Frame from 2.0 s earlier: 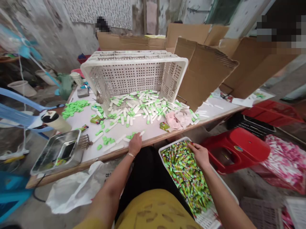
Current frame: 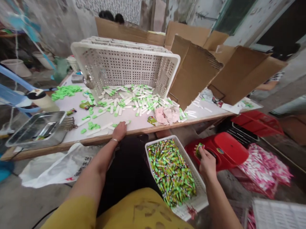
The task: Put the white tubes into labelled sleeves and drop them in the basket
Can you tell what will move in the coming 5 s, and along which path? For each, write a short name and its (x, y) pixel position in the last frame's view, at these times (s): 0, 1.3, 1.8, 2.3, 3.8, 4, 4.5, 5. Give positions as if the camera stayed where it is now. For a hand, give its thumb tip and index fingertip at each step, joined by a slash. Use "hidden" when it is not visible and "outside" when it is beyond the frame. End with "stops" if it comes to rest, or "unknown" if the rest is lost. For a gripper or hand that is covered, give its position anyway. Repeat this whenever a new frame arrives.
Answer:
white tube with green cap: (127, 123) (121, 120) (136, 114) (142, 120) (144, 126) (145, 127) hidden hidden
green printed label sleeve: hidden (142, 122) (143, 121) (147, 124) (146, 127) (146, 128) hidden hidden
left hand: (126, 125)/(126, 123) (118, 119)/(119, 120) (130, 110)/(132, 111) (139, 114)/(141, 117) (144, 127)/(145, 124) (145, 128)/(146, 124) (117, 111)/(117, 111) (119, 111)/(116, 104)

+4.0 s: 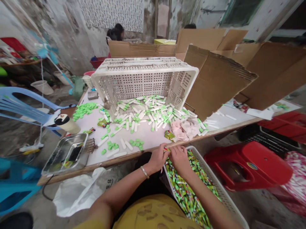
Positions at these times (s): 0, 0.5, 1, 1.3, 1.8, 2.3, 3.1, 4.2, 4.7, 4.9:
white tube with green cap: hidden hidden (133, 125) (141, 134) (151, 138) (153, 139) (161, 141) hidden hidden hidden
green printed label sleeve: hidden hidden (170, 133) (172, 134) (175, 135) (167, 144) (170, 147) hidden hidden hidden
white tube with green cap: hidden hidden hidden hidden hidden hidden hidden hidden (141, 125) (144, 134)
left hand: (168, 151)/(167, 145) (133, 128)/(134, 127) (135, 128)/(132, 120) (142, 132)/(141, 129) (152, 137)/(153, 135) (152, 136)/(151, 133) (159, 137)/(159, 135) (140, 130)/(143, 130) (142, 129)/(144, 128) (144, 133)/(146, 131)
right hand: (169, 152)/(168, 150) (185, 159)/(184, 156) (170, 133)/(172, 133) (173, 133)/(173, 133) (174, 134)/(175, 135) (167, 145)/(167, 149) (165, 149)/(164, 144) (190, 166)/(189, 159) (168, 133)/(171, 132) (172, 133)/(173, 132)

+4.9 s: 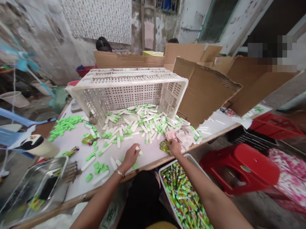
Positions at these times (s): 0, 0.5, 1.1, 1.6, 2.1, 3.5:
white tube with green cap: (139, 150) (143, 152) (142, 155) (146, 156) (152, 159) hidden
green printed label sleeve: hidden (171, 143) (177, 140) (164, 163) (164, 166) hidden
left hand: (139, 149)/(140, 146) (144, 154)/(146, 150) (143, 154)/(144, 152) (145, 153)/(144, 150) (150, 155)/(150, 150) (131, 150)/(131, 150)
right hand: (168, 144)/(169, 143) (171, 142)/(170, 141) (174, 141)/(175, 143) (165, 162)/(163, 167) (163, 167)/(162, 172) (188, 183)/(186, 178)

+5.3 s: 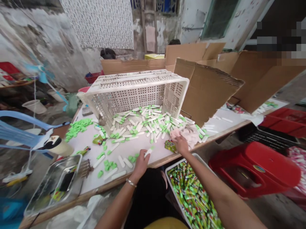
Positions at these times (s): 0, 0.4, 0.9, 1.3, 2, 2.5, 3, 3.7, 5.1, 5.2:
white tube with green cap: (147, 153) (144, 158) (152, 151) (157, 155) (158, 159) (159, 160) (160, 161) (164, 166) stops
green printed label sleeve: hidden (175, 140) (172, 149) (166, 156) (166, 159) (167, 149) (167, 150) (170, 157) (170, 161) (168, 162)
left hand: (149, 154)/(148, 153) (145, 158)/(145, 157) (149, 153)/(150, 151) (152, 153)/(154, 152) (154, 158)/(156, 156) (154, 168)/(158, 166) (161, 166)/(159, 160) (166, 170)/(165, 166) (166, 167)/(165, 161) (166, 167)/(164, 162)
right hand: (173, 141)/(174, 141) (175, 139)/(176, 142) (172, 148)/(169, 149) (167, 157)/(163, 156) (163, 162)/(160, 157) (172, 151)/(167, 150) (168, 151)/(161, 152) (170, 157)/(165, 159) (165, 164)/(162, 161) (166, 163)/(164, 160)

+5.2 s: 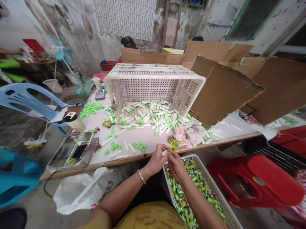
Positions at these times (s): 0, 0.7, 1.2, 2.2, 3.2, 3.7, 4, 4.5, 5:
white tube with green cap: (165, 152) (165, 152) (170, 150) (166, 150) (156, 146) (158, 146) (161, 153) (161, 153) (163, 157)
green printed label sleeve: (171, 150) (172, 151) (177, 148) (167, 151) (159, 145) (161, 146) (163, 157) (164, 156) (164, 159)
left hand: (168, 154)/(167, 150) (159, 138)/(165, 139) (170, 146)/(170, 149) (162, 143)/(164, 146) (152, 140)/(153, 145) (156, 140)/(155, 145) (160, 139)/(161, 143) (161, 136)/(168, 142) (165, 142)/(170, 145)
right hand: (169, 151)/(167, 148) (167, 153)/(168, 154) (176, 149)/(175, 149) (170, 145)/(164, 148) (187, 134)/(191, 134) (182, 132)/(183, 129) (167, 150)/(161, 143) (162, 157)/(163, 157) (163, 160)/(164, 156)

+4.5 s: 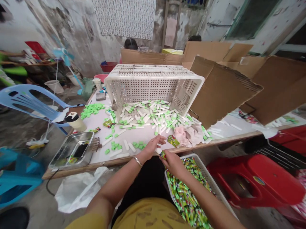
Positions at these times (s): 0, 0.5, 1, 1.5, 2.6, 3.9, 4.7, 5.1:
left hand: (160, 136)/(167, 141) (164, 141)/(170, 144) (165, 143)/(169, 148) (164, 144)/(166, 147) (165, 144)/(165, 146) (150, 141)/(151, 143) (154, 131)/(155, 129) (153, 133)/(154, 130)
right hand: (162, 157)/(162, 156) (163, 159)/(164, 156) (162, 159)/(164, 158) (161, 160)/(161, 152) (163, 157)/(161, 152) (194, 186)/(191, 173) (174, 139)/(176, 139) (176, 137)/(177, 139)

